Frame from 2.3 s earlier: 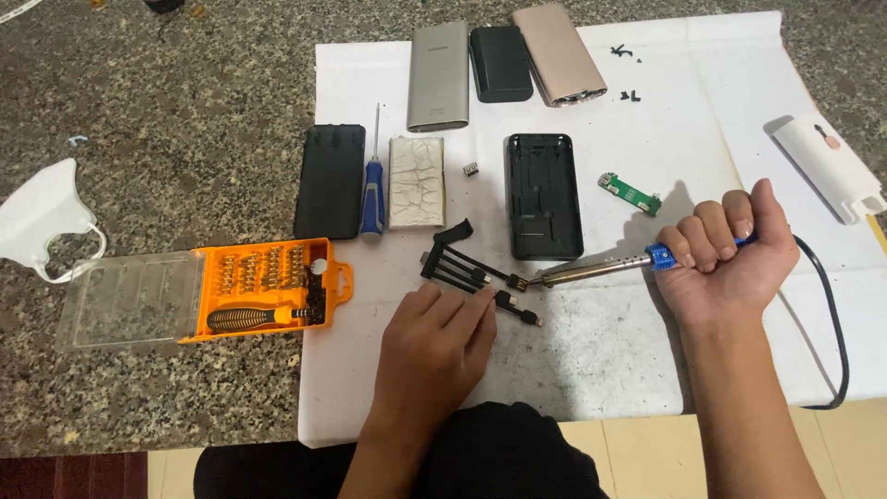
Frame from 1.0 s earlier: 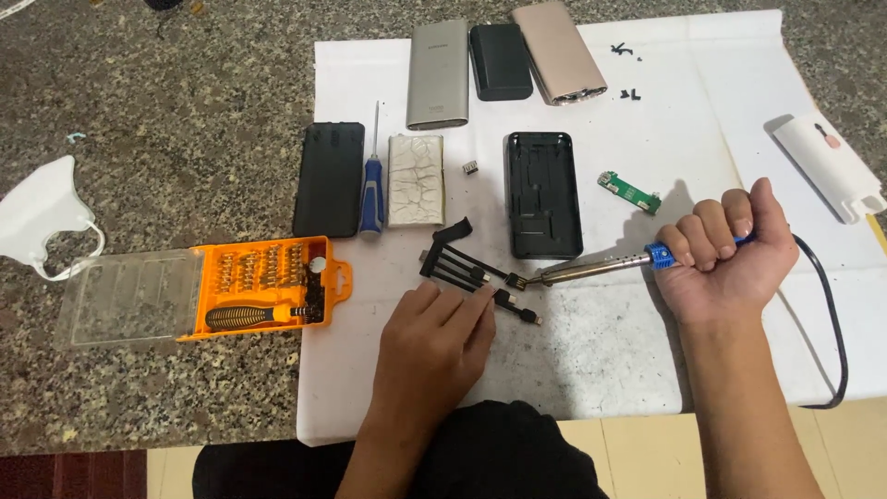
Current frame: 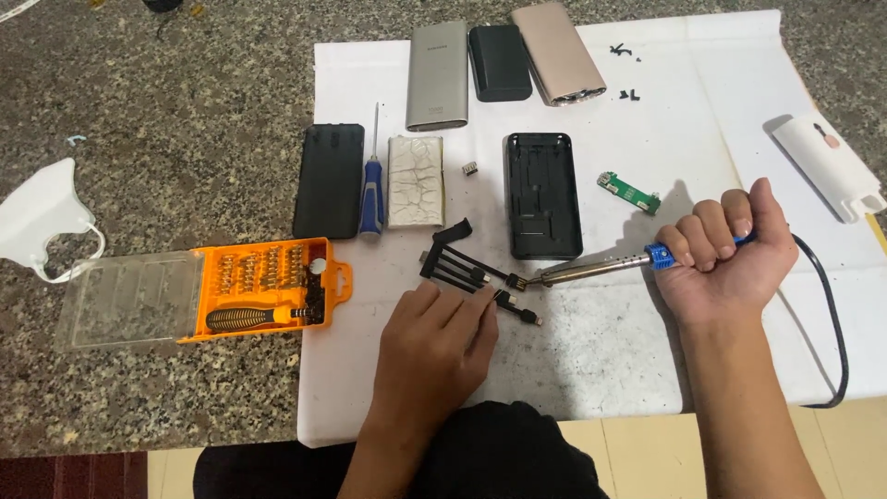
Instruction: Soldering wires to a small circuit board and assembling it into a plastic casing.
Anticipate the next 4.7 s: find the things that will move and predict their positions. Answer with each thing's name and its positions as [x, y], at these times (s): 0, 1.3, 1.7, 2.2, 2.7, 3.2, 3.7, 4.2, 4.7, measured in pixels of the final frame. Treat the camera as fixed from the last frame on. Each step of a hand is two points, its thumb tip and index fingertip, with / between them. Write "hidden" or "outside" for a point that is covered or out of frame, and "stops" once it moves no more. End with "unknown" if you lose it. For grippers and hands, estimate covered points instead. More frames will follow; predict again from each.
right hand: [753, 185]/[740, 240] [767, 181]/[742, 238] [767, 182]/[742, 239] [779, 184]/[748, 243] [775, 184]/[747, 245] stops

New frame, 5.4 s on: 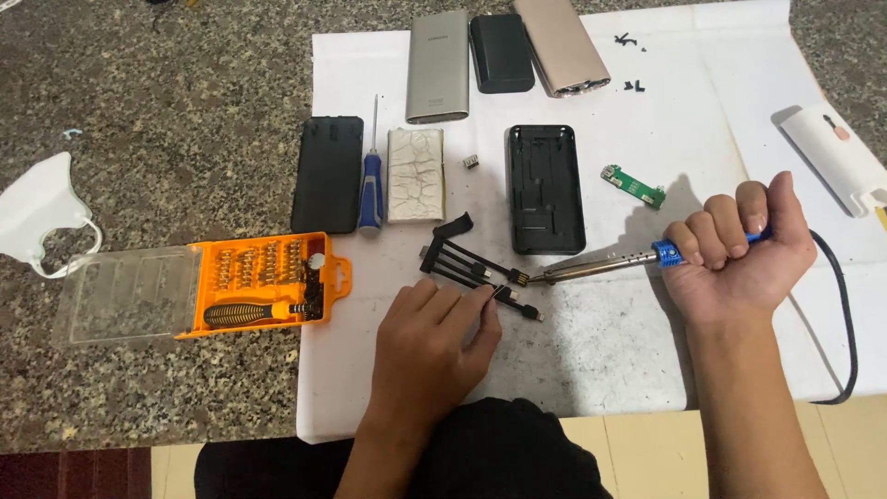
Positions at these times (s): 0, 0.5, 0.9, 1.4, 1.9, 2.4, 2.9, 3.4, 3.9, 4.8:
thin metal tool: [491, 298] [491, 298] [491, 298] [491, 298] [457, 307] [463, 306] [453, 298] [464, 291] stops
left hand: [492, 301]/[490, 289] [492, 300]/[491, 290] [493, 302]/[491, 288] [493, 300]/[492, 290] [480, 297]/[484, 284] [488, 297]/[485, 280] [472, 293]/[483, 268] [456, 286]/[480, 278] stops

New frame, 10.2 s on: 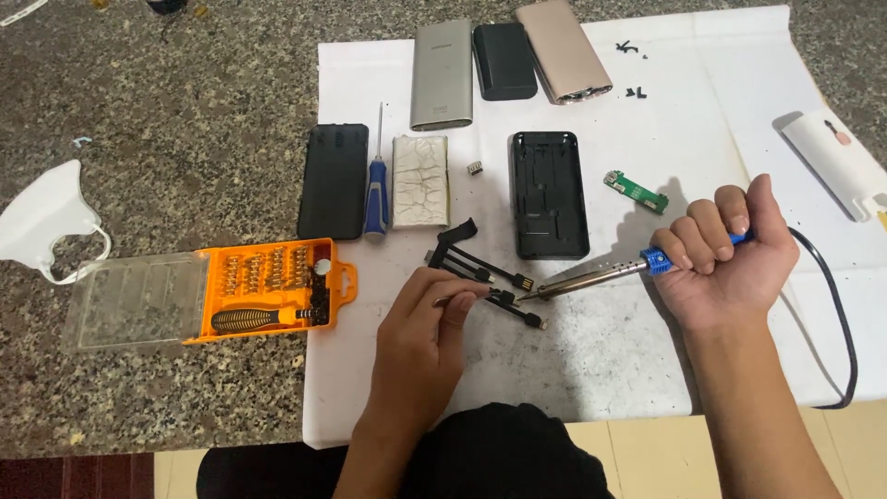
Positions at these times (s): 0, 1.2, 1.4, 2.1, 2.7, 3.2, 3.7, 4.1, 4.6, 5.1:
blue-handled soldering iron: [646, 263] [646, 262] [646, 263] [648, 262] [656, 267] [661, 271] stops
thin metal tool: [471, 297] [485, 313] stops
left hand: [466, 294]/[484, 289] [483, 308]/[500, 307] stops

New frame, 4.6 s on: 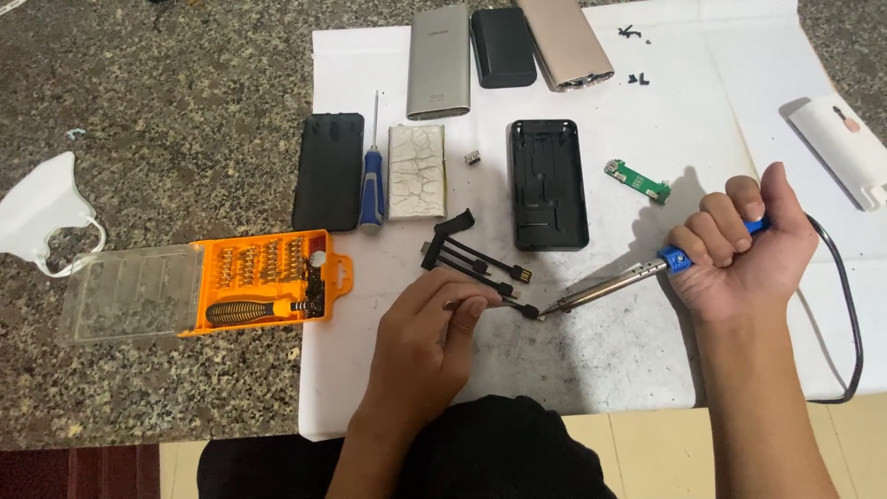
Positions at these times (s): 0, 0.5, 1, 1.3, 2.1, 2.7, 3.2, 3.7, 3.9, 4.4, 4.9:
right hand: [771, 170]/[754, 222] [768, 169]/[754, 223] [766, 171]/[753, 223] [766, 171]/[754, 222] [764, 170]/[753, 222] [759, 171]/[752, 223] stops

